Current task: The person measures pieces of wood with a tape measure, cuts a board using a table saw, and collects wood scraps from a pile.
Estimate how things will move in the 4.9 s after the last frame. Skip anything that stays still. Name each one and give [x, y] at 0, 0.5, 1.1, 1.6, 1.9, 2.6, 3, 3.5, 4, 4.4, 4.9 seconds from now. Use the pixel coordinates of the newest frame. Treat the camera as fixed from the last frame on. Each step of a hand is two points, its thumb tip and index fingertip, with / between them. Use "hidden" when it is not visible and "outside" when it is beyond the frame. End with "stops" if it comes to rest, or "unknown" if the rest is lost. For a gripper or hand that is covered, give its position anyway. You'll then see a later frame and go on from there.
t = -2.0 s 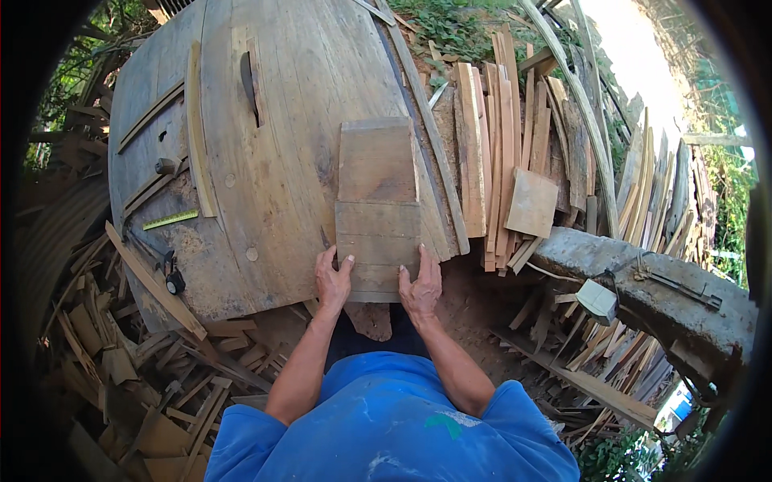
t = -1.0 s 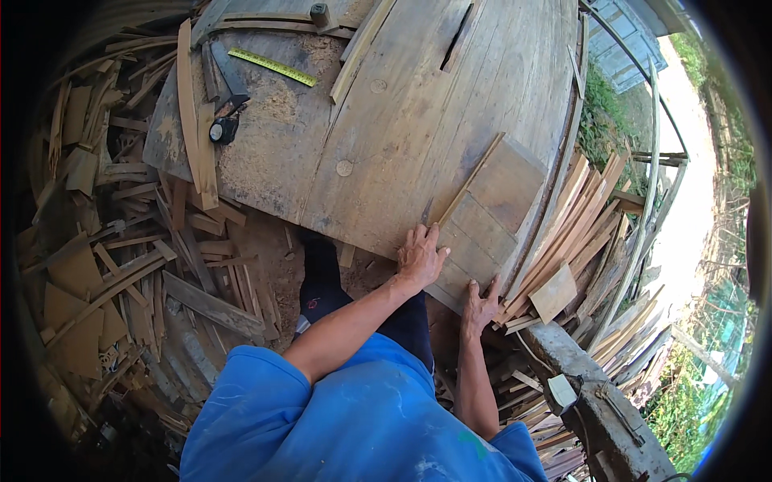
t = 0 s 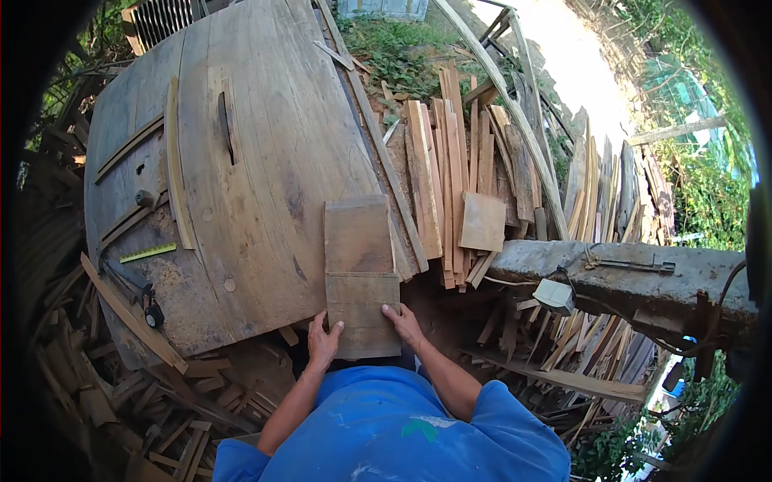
short grey-brown wooden board: [363, 316] [353, 305] [375, 292] [488, 235] [485, 224] stops
long reddish-brown wooden board: [359, 259] [342, 253] [344, 265] stops
black tape measure with yellow blade: [153, 316] [153, 316] [159, 315] [301, 395] [335, 367] [377, 358] [373, 347] [400, 330] [410, 317] [414, 311] [417, 305]
left hand: [341, 325]/[324, 311] [184, 306]/[168, 304] [164, 324]/[148, 308] [300, 395]/[305, 385] [337, 358]/[338, 354] [370, 349]/[369, 342] [361, 348]/[356, 339] [329, 329]/[324, 332] [310, 305]/[305, 304] [313, 309]/[307, 307] [317, 314]/[310, 311]
right hand: [383, 309]/[388, 303] [373, 301]/[376, 299] [405, 304]/[405, 299] [507, 246]/[508, 245] [491, 242]/[505, 228] [382, 369]/[366, 337] [373, 350]/[361, 330] [388, 334]/[392, 322] [399, 314]/[398, 311] [404, 310]/[406, 308] [408, 306]/[409, 304]

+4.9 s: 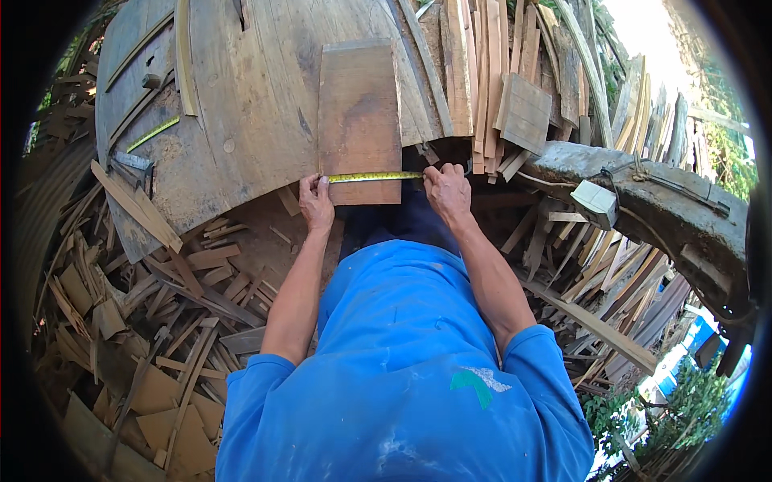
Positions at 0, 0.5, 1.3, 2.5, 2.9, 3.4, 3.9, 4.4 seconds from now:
black tape measure with yellow blade: [439, 178] [441, 179] [441, 177] [374, 230] [361, 250] [391, 237] [398, 239] [405, 234]
left hand: [325, 178]/[319, 176] [322, 185]/[318, 180] [322, 186]/[318, 181] [352, 228]/[355, 222] [349, 230]/[366, 232] [405, 253]/[388, 215] [395, 216]/[403, 218] [401, 212]/[407, 209]
right hand: [429, 179]/[431, 178] [432, 182]/[433, 178] [432, 183]/[433, 176] [372, 226]/[381, 209] [352, 253]/[351, 226] [400, 247]/[398, 235] [398, 118]/[400, 114] [400, 112]/[402, 107]

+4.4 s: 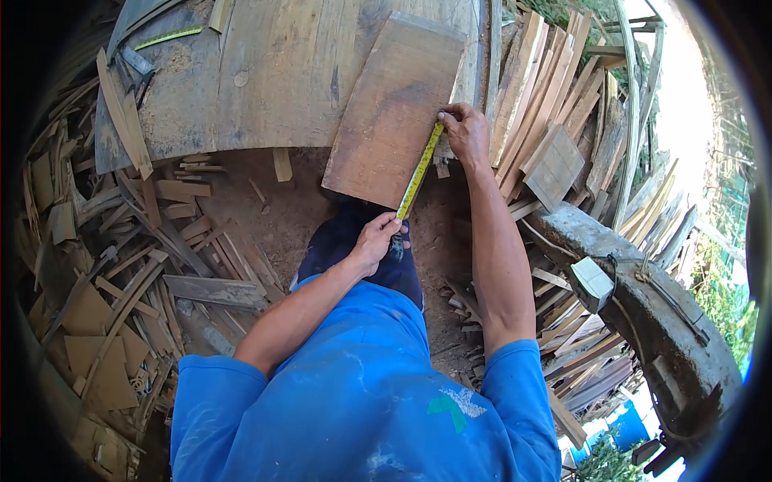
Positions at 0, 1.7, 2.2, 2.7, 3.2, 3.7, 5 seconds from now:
long reddish-brown wooden board: [393, 111] [378, 107] [379, 104] [382, 103] [411, 105] [510, 164] [548, 152]
black tape measure with yellow blade: [396, 245] [321, 240] [319, 233] [309, 237] [300, 250] [315, 207] [306, 173]
left hand: [399, 219]/[406, 217] [334, 208]/[338, 210] [329, 201]/[333, 205] [316, 203]/[321, 211] [311, 214]/[315, 231] [333, 172]/[329, 190] [318, 132]/[309, 148]
right hand: [442, 114]/[445, 111] [418, 141]/[421, 139] [396, 144]/[401, 143] [379, 163]/[379, 172] [430, 158]/[417, 174] [527, 213]/[510, 218] [556, 192]/[554, 205]

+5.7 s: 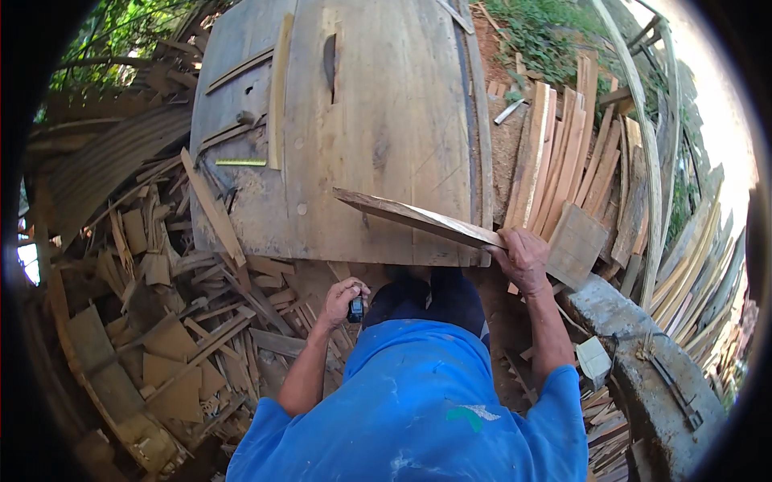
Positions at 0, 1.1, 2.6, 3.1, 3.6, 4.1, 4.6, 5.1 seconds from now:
long reddish-brown wooden board: [420, 219] [424, 261] [433, 254] stops
black tape measure with yellow blade: [356, 308] [362, 321] [435, 300] [372, 262] [374, 258] stops
left hand: [357, 290]/[366, 293] [361, 302]/[364, 294] [437, 309]/[432, 300] [389, 253]/[382, 252] [387, 249]/[381, 249] [390, 248]/[380, 251] [400, 251]/[376, 252] [400, 250]/[375, 252]
right hand: [488, 253]/[502, 239] [460, 228]/[472, 220] [442, 311]/[448, 304] [509, 267]/[512, 271] stops

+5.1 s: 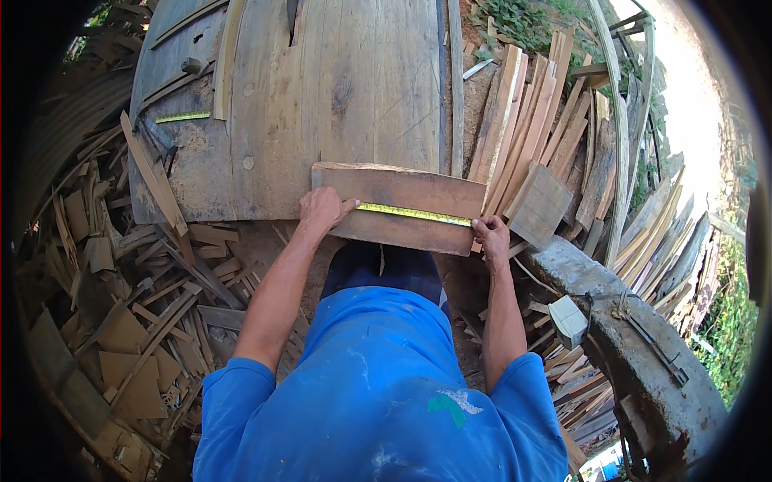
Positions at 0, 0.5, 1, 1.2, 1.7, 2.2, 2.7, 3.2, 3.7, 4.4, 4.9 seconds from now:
long reddish-brown wooden board: [397, 207] [397, 207] [397, 207] [395, 206] [396, 209] [444, 213] [544, 198] stops
black tape measure with yellow blade: [333, 208] [334, 207] [333, 207] [333, 207] [317, 280] [296, 292] [297, 288] [299, 282] hidden hidden hidden
left hand: [359, 204]/[330, 206] [358, 204]/[331, 205] [359, 203]/[331, 205] [356, 204]/[330, 206] [345, 279]/[337, 283] [321, 292]/[312, 298] [319, 286]/[309, 290] [321, 280]/[309, 284] [335, 257]/[322, 261] [321, 262]/[320, 259] [300, 268]/[301, 257]
right hand: [474, 220]/[479, 224] [475, 219]/[481, 220] [416, 216]/[409, 194] [437, 197]/[452, 168] [433, 213]/[447, 187] [487, 233]/[487, 243] [555, 233]/[544, 241] [531, 237]/[540, 239] [544, 326]/[545, 314] [418, 313]/[436, 308] [359, 349]/[365, 347]

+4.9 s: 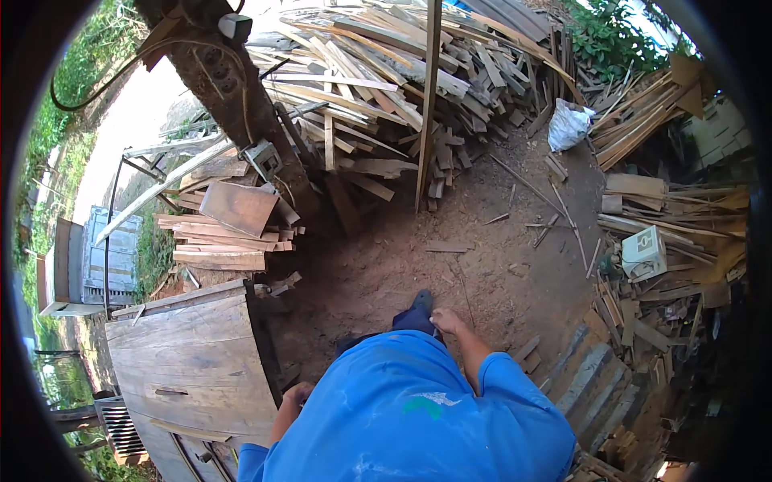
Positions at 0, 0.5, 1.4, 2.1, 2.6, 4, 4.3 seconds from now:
black tape measure with yellow blade: hidden [362, 320] [437, 211] [492, 150] [515, 123] [554, 123] [567, 139]
left hand: [320, 393]/[320, 391] [381, 317]/[374, 314] [452, 212]/[443, 214] [482, 174]/[469, 178] [529, 134]/[516, 136] [553, 117]/[554, 123] [568, 132]/[564, 139]
right hand: [427, 320]/[431, 312] [483, 333]/[485, 331] [515, 281]/[515, 284] [528, 236]/[526, 240] [582, 178]/[582, 178] [592, 135]/[589, 136] [577, 125]/[574, 125]

